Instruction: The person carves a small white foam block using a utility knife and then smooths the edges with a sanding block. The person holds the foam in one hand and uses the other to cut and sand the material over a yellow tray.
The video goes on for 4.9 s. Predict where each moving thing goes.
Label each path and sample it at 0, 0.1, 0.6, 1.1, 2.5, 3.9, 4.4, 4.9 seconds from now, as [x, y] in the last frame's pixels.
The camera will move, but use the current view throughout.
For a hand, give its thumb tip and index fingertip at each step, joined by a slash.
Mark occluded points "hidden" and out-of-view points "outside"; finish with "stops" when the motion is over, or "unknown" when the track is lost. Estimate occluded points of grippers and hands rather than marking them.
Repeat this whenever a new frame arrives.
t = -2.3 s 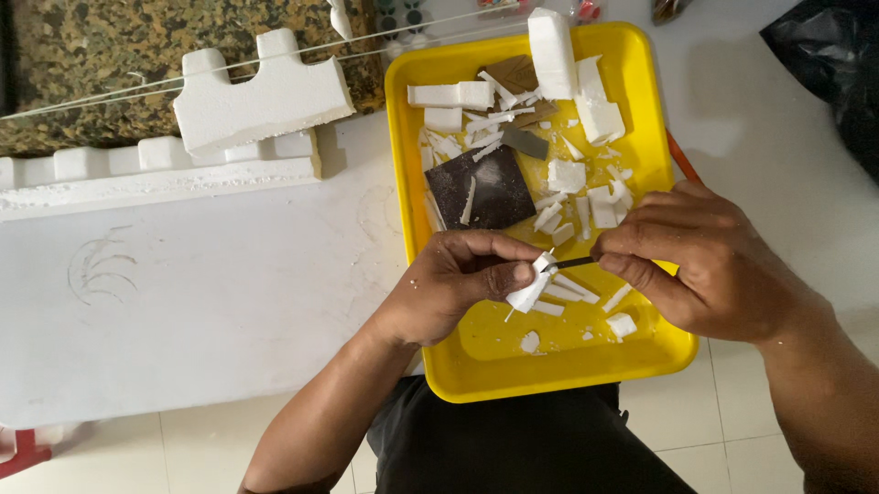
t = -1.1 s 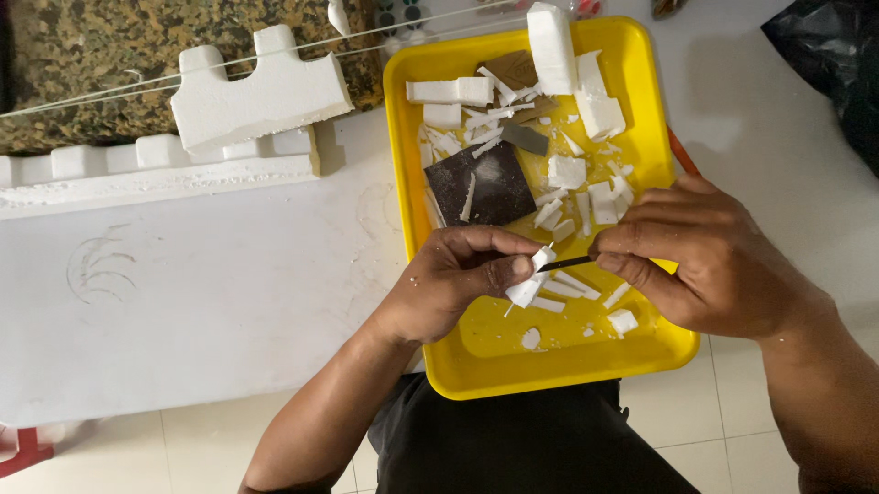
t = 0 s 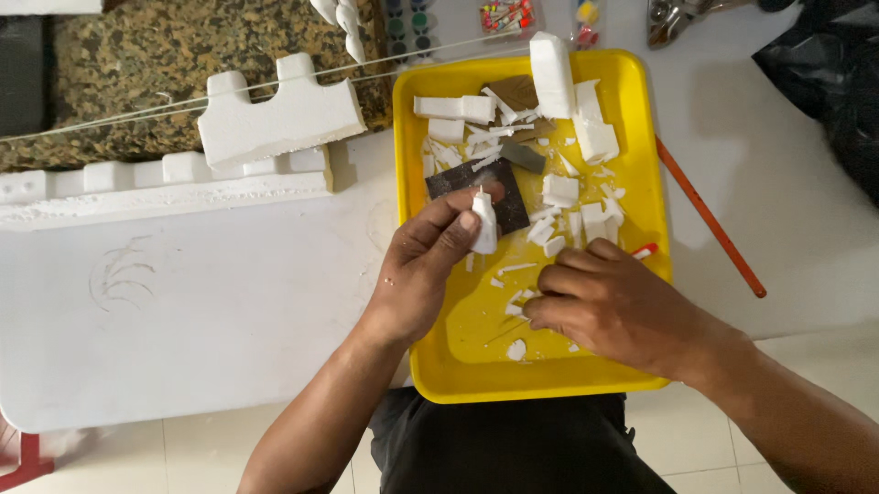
small white foam piece on a stick: [483, 224] [499, 224] [525, 204] [515, 213] [528, 224] [535, 209] [451, 161] [450, 171]
white utility knife with red end: [604, 274] [593, 266] [555, 288] stops
dark square sanding block: [489, 200] [489, 200] [489, 200] [489, 200] [489, 200] [489, 200] [489, 200] [461, 200]
left hand: [468, 216]/[490, 187] [482, 217]/[505, 198] [513, 217]/[506, 198] [522, 231]/[520, 194] [517, 242]/[531, 215] [511, 232]/[496, 150] [441, 174]/[457, 155] [442, 183]/[457, 156]
right hand: [537, 312]/[539, 310] [535, 317]/[534, 311] [519, 233]/[527, 197] [530, 239]/[534, 193] [549, 236]/[551, 220] [556, 230]/[542, 203] [516, 213]/[507, 175] [497, 240]/[476, 183]

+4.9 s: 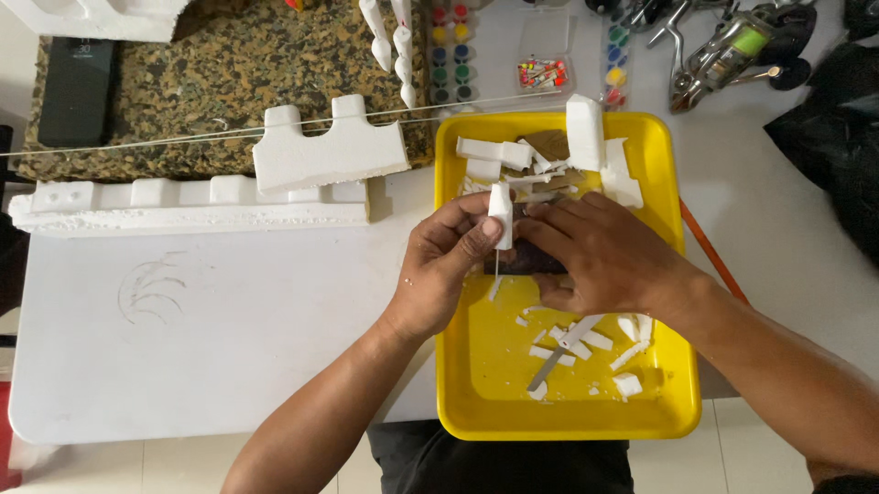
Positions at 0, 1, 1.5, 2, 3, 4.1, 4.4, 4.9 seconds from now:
small white foam piece on a stick: [501, 215] [524, 244] [533, 237] [549, 250] [547, 271] [545, 267] [533, 298] [549, 268]
dark square sanding block: [529, 248] [578, 231] [585, 236] [569, 288] [592, 242] [593, 236] [575, 262] [611, 215]
left hand: [495, 227]/[507, 202] [512, 246]/[524, 238] [515, 250]/[527, 228] [531, 266]/[543, 253] stops
right hand: [534, 281]/[519, 227] [593, 235]/[593, 207] [568, 298]/[584, 209] [563, 352]/[546, 286] [569, 322]/[568, 243] [564, 312]/[566, 242] [555, 320]/[556, 253] [577, 295]/[586, 218]

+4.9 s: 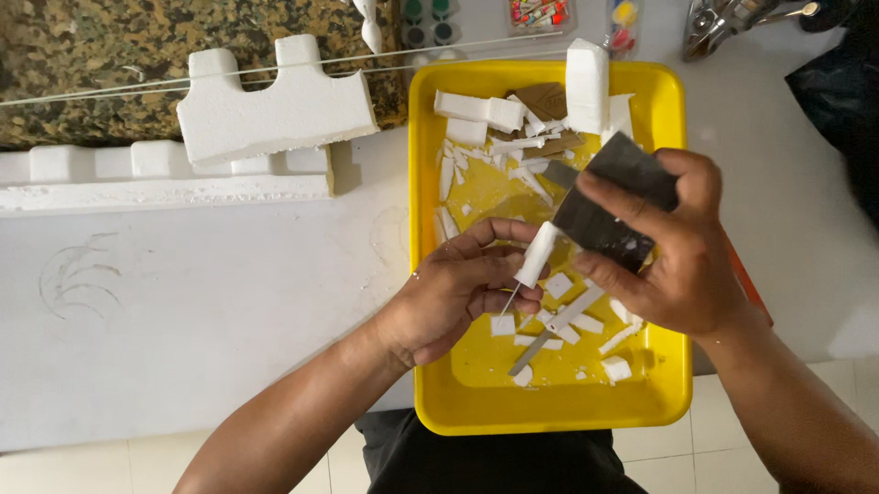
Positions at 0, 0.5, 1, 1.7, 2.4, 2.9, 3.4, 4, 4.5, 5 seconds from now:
small white foam piece on a stick: [537, 255] [516, 260] [530, 243] [541, 247] [540, 258] [530, 281] [541, 261] [544, 260] [528, 290] [545, 263]
dark square sanding block: [617, 203] [573, 245] [575, 259] [582, 281] [598, 248] [578, 269] [603, 224] [614, 230] [583, 252] [631, 199]
right hand: [568, 284]/[582, 198] [553, 310]/[558, 215] [572, 314]/[564, 236] [566, 332]/[564, 259] [579, 302]/[580, 213] [562, 333]/[549, 252] [571, 294]/[573, 210] [596, 246]/[612, 185] [562, 289]/[559, 231] [590, 234]/[611, 169]

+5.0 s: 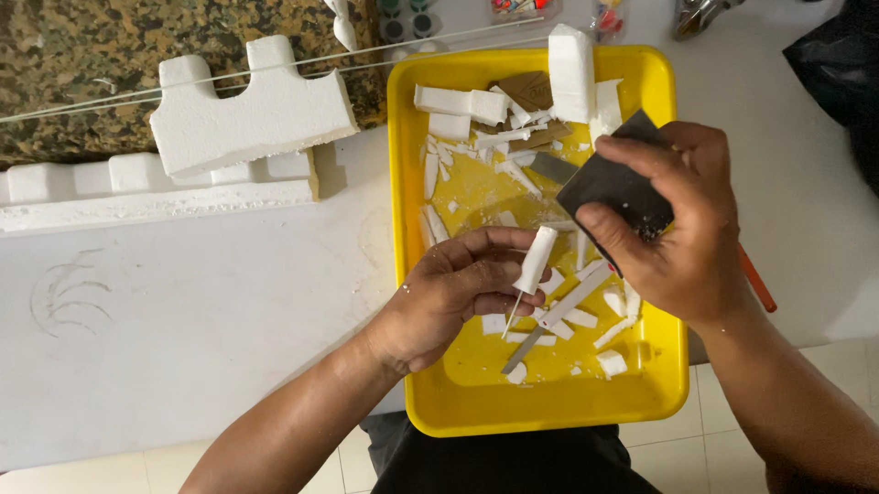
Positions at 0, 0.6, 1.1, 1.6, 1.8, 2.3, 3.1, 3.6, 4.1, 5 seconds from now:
small white foam piece on a stick: [536, 261] [517, 301] [533, 248] [528, 261] [533, 256] [517, 295] [521, 290] [533, 262] stops
dark square sanding block: [621, 192] [571, 254] [586, 237] [582, 238] [611, 217] [568, 250] [571, 245] [598, 205] [606, 208] [577, 264]
right hand: [580, 229]/[599, 161] [552, 291]/[550, 229] [556, 273]/[559, 212] [549, 285]/[550, 224] [583, 241]/[601, 175] [550, 280]/[547, 219] [545, 280]/[542, 218] [561, 239]/[569, 180] [583, 219]/[595, 163] [560, 293]/[560, 234]

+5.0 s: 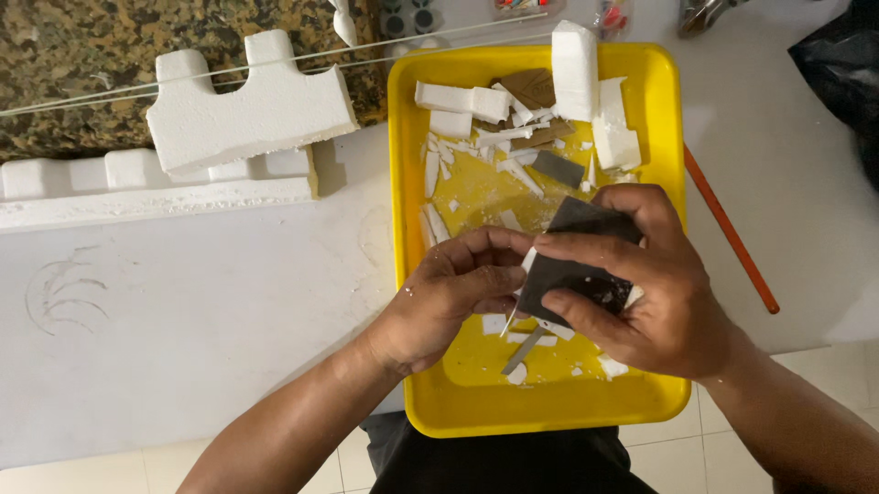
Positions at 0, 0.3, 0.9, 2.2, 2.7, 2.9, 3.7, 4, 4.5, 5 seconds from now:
small white foam piece on a stick: [529, 262] [533, 260] [531, 261] [529, 259] [535, 261] [531, 259] [538, 274] [545, 278] [534, 263] [531, 260]
dark square sanding block: [580, 263] [612, 221] [604, 210] [619, 199] [640, 196] [648, 212] [643, 219] [614, 218] [618, 262] [582, 309]
left hand: [519, 269]/[532, 247] [516, 270]/[531, 244] [518, 273]/[535, 243] [508, 268]/[534, 240] [511, 273]/[536, 244] [514, 274]/[537, 241] [520, 274]/[555, 255] [529, 282]/[559, 259] [514, 267]/[531, 240] [512, 263]/[530, 241]
right hand: [561, 292]/[563, 233] [597, 229]/[607, 175] [570, 252]/[575, 200] [593, 210]/[608, 152] [623, 204]/[637, 146] [637, 213]/[643, 163] [603, 278]/[680, 132] [561, 282]/[638, 133] [601, 321]/[623, 238] [582, 367]/[548, 300]

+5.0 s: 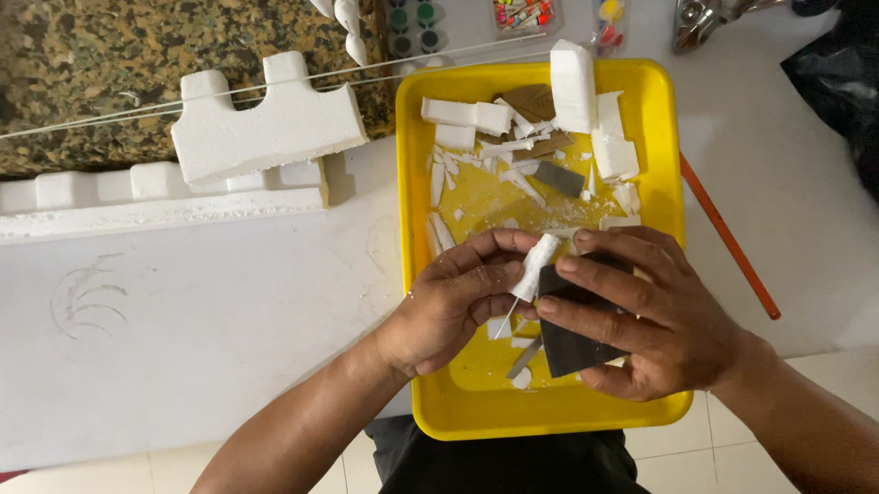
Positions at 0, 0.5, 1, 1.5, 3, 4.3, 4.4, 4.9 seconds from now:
dark square sanding block: [584, 314] [605, 272] [608, 238] [583, 252] [622, 217] [618, 210] [590, 247] [581, 244]
right hand: [585, 370]/[551, 305] [583, 336]/[570, 260] [585, 270]/[624, 188] [563, 268]/[604, 189] [593, 221]/[641, 149] [582, 216]/[631, 145] [565, 253]/[603, 177] [550, 266]/[582, 189]

